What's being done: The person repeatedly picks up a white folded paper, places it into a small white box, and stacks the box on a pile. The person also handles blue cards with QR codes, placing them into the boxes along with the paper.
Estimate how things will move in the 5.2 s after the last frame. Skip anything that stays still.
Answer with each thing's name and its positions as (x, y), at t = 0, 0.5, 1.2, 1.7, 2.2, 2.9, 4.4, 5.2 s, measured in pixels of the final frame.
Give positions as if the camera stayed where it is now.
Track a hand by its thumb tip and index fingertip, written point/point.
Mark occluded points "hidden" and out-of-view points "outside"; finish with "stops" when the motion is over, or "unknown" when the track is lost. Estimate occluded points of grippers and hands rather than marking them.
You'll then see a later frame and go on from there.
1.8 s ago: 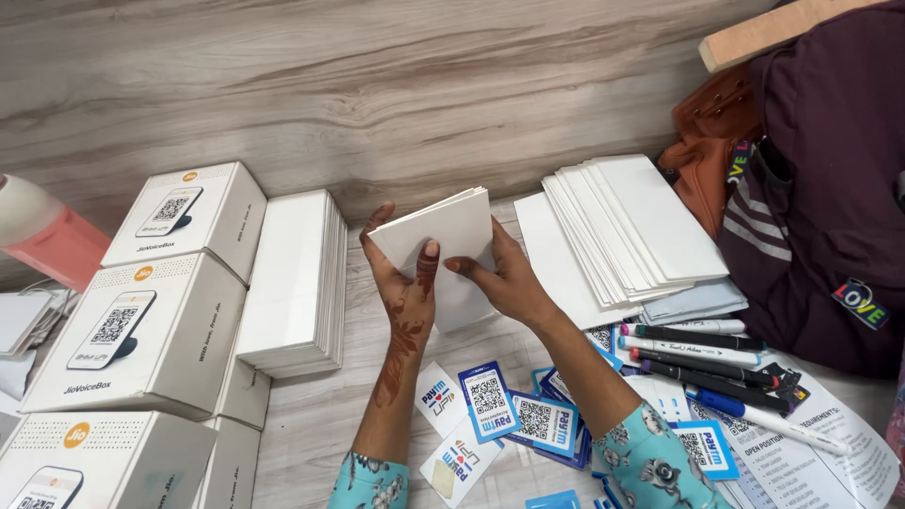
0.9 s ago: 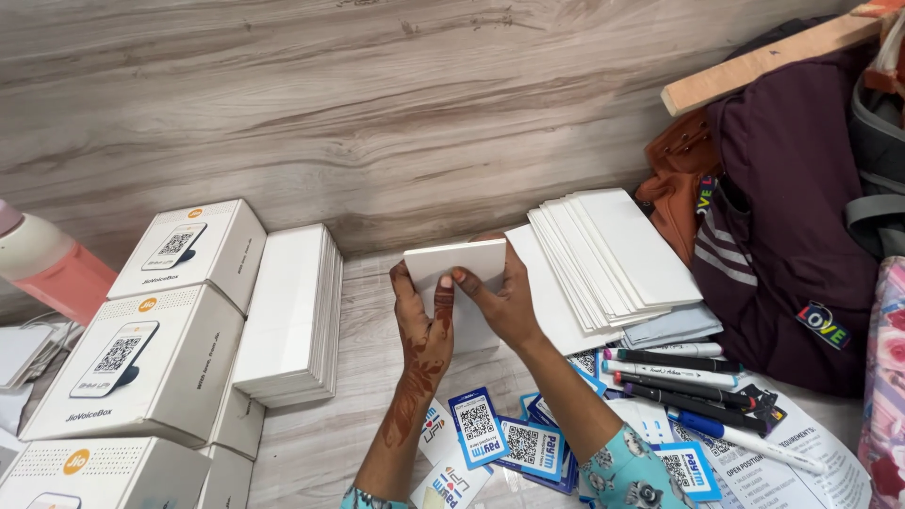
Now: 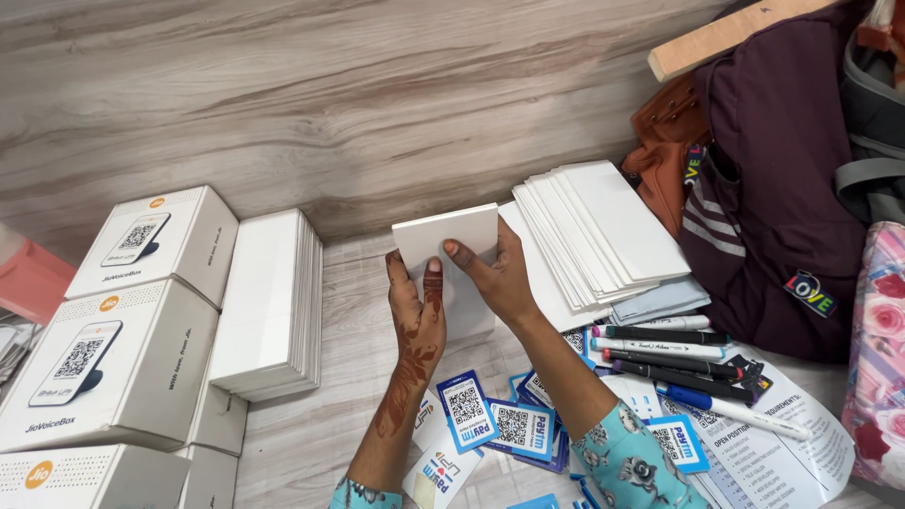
bundle of white envelopes: (450, 262) (442, 251) (445, 245) (432, 250) (445, 243) (414, 283) (486, 297) (256, 276)
bunch of blue Paytm QR cards: (534, 503) (534, 503) (534, 503) (534, 503) (534, 503) outside outside outside
stack of blue Paytm QR cards: hidden hidden hidden outside outside (591, 466) stops
left hand: (434, 262)/(421, 247) (453, 270)/(396, 235) (499, 299)/(397, 245) (510, 311)/(398, 249) (520, 307)/(416, 240) (496, 370)/(385, 291) (521, 419)/(464, 307) (303, 281)/(234, 287)
right hand: (448, 247)/(454, 225) (445, 237)/(450, 214) (450, 236)/(456, 214) (483, 350)/(491, 269) outside outside (497, 437)/(485, 325) (475, 451)/(453, 360)

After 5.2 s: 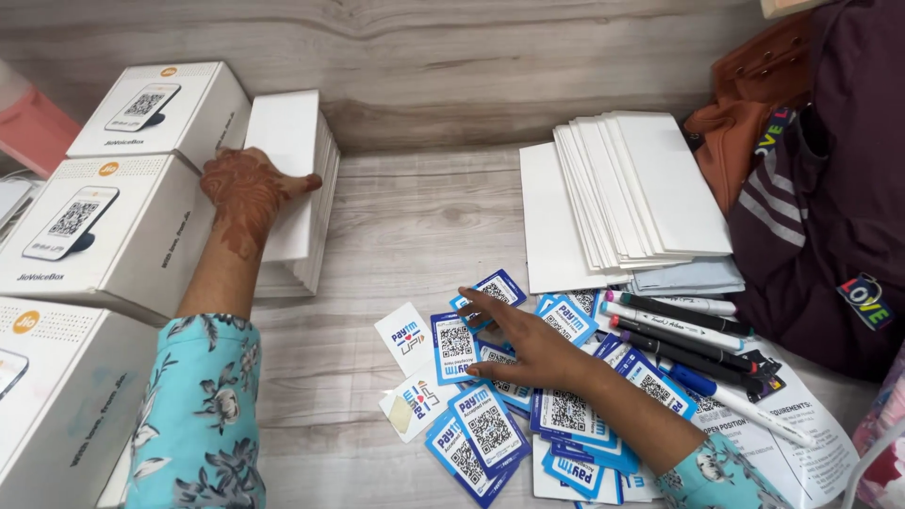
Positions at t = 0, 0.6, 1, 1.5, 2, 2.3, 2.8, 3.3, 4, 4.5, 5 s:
left hand: (324, 186)/(257, 180) (310, 194)/(244, 180) (312, 197)/(260, 178) (319, 214)/(300, 163) (273, 285)/(306, 240) (278, 284)/(298, 254) (262, 279)/(292, 256) (267, 278)/(292, 258) (278, 281)/(293, 261) (281, 282)/(293, 265) (316, 270)/(327, 228)
right hand: (467, 377)/(461, 289) (468, 376)/(461, 303) (467, 377)/(460, 303) (467, 377)/(460, 304) (469, 377)/(460, 309) stops

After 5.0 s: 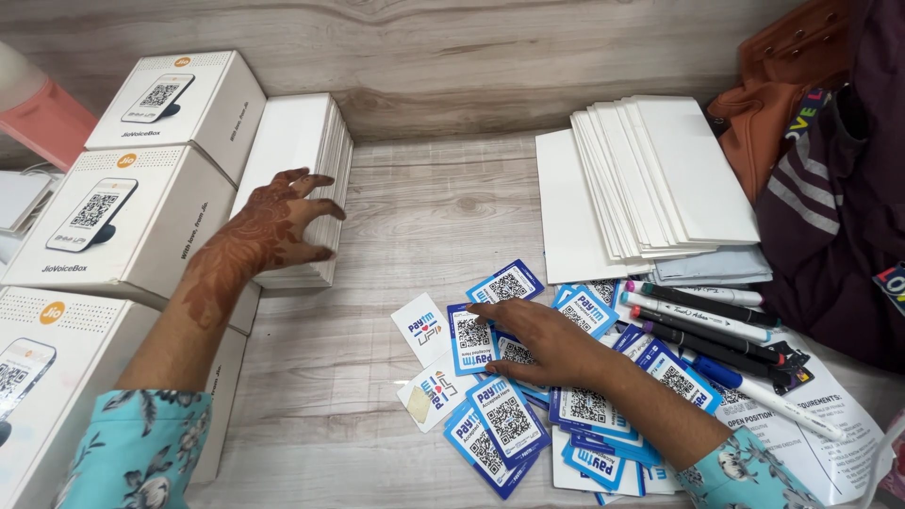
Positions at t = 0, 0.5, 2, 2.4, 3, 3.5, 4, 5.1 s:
thin bundle of white envelopes: (699, 170) (699, 170) (699, 170) (685, 171) (533, 253) (534, 256) (541, 238) (547, 224)
left hand: (330, 263)/(340, 221) (579, 385)/(588, 363) (519, 337)/(518, 280) (584, 306)/(573, 250) (537, 273)/(550, 257) (516, 239)/(553, 241) (520, 258)/(534, 258) (607, 303)/(481, 190)
right hand: (488, 373)/(474, 308) (488, 374)/(469, 315) (615, 259)/(649, 189) (668, 228)/(694, 190) (628, 241)/(649, 198) (612, 253)/(622, 204) (545, 323)/(529, 277) (568, 304)/(570, 288)

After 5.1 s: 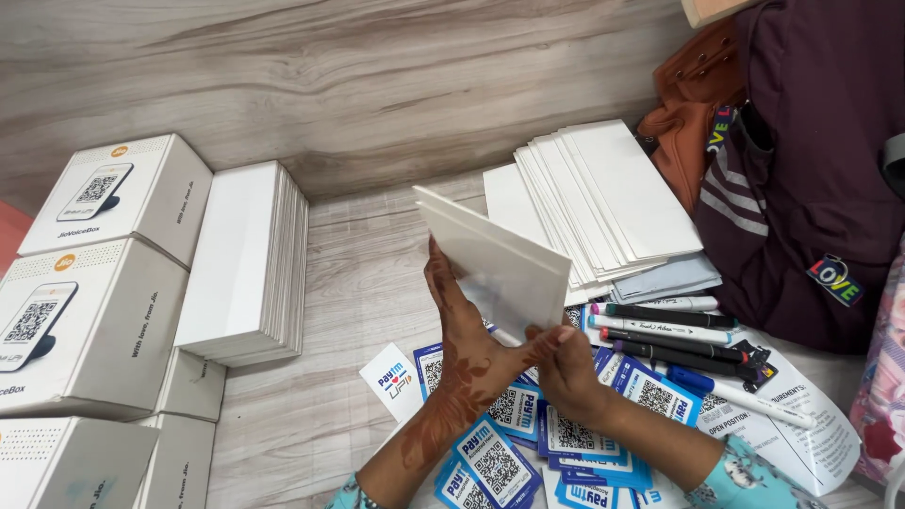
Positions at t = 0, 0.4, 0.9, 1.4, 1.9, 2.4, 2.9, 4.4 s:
thin bundle of white envelopes: (498, 269) (490, 262) (489, 267) (487, 270) (450, 291) (455, 283) (482, 299) (537, 229)
left hand: (567, 338)/(431, 244) (541, 367)/(470, 222) (526, 351)/(465, 217) (522, 352)/(470, 221) (489, 371)/(432, 237) (498, 346)/(452, 225) (532, 377)/(497, 265) (530, 358)/(498, 237)
right hand: (534, 338)/(534, 321) (515, 395)/(501, 285) (503, 408)/(488, 300) (503, 411)/(483, 312) (502, 413)/(486, 295) (501, 415)/(484, 306) (490, 385)/(480, 313) (500, 365)/(492, 325)

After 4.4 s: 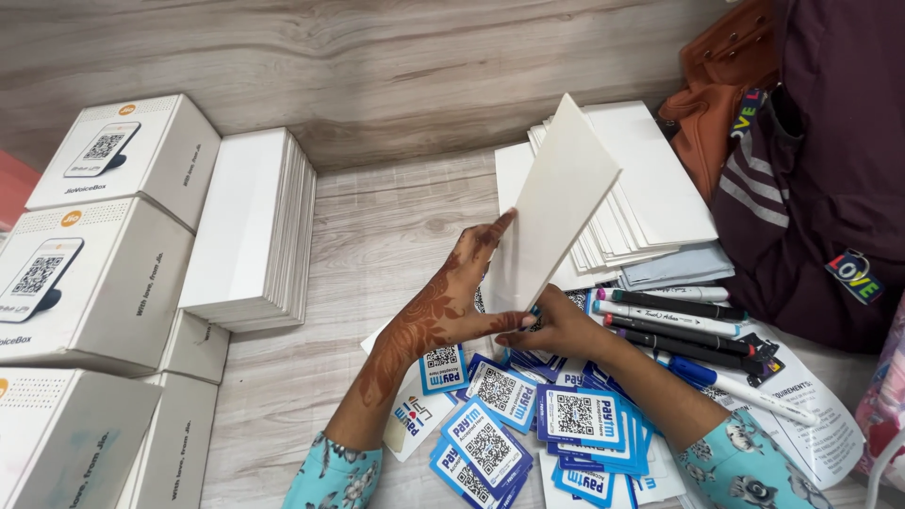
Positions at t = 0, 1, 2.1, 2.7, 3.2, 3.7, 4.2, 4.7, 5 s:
thin bundle of white envelopes: (552, 205) (246, 218) (238, 214) stops
left hand: (537, 335)/(510, 213) (285, 236)/(224, 226) (243, 323)/(275, 238) (241, 315)/(271, 250) (240, 315)/(275, 261) (245, 311)/(262, 285) (248, 305)/(257, 287) (255, 306)/(267, 290) (253, 301)/(265, 291)
right hand: (504, 342)/(498, 302) (483, 373)/(469, 284) (482, 375)/(466, 300) (481, 378)/(465, 303) stops

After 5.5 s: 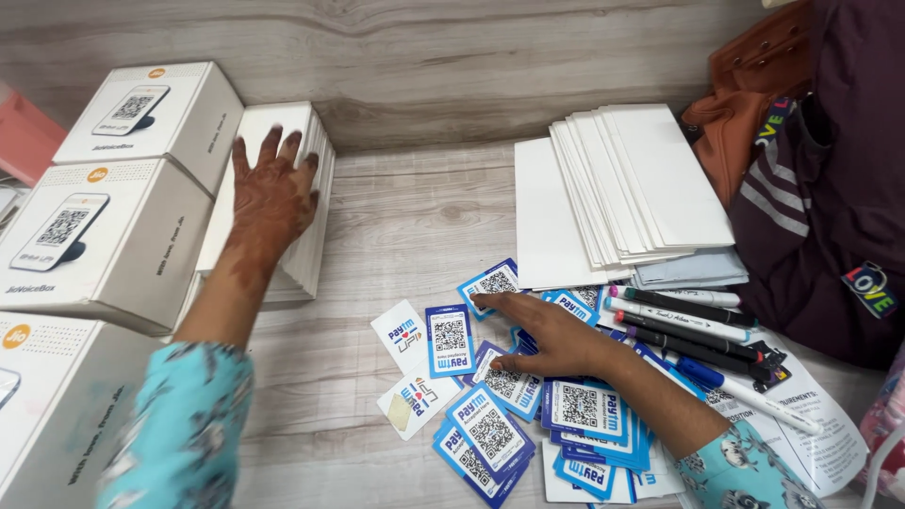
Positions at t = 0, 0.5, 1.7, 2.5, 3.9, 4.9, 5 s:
fanned bunch of white envelopes: (670, 175) (670, 175) (672, 178) (530, 228) (536, 216) (541, 235) (532, 231)
left hand: (316, 194)/(313, 157) (336, 180)/(313, 120) (541, 230)/(551, 214) (535, 247)/(536, 245) (530, 239)/(536, 243) (526, 235)/(527, 236) (515, 230)/(515, 231)
right hand: (490, 372)/(476, 301) (491, 375)/(475, 305) (635, 222)/(684, 184) (639, 207)/(689, 173) (533, 289)/(545, 238) (629, 216)/(648, 184) (640, 212)/(662, 182)

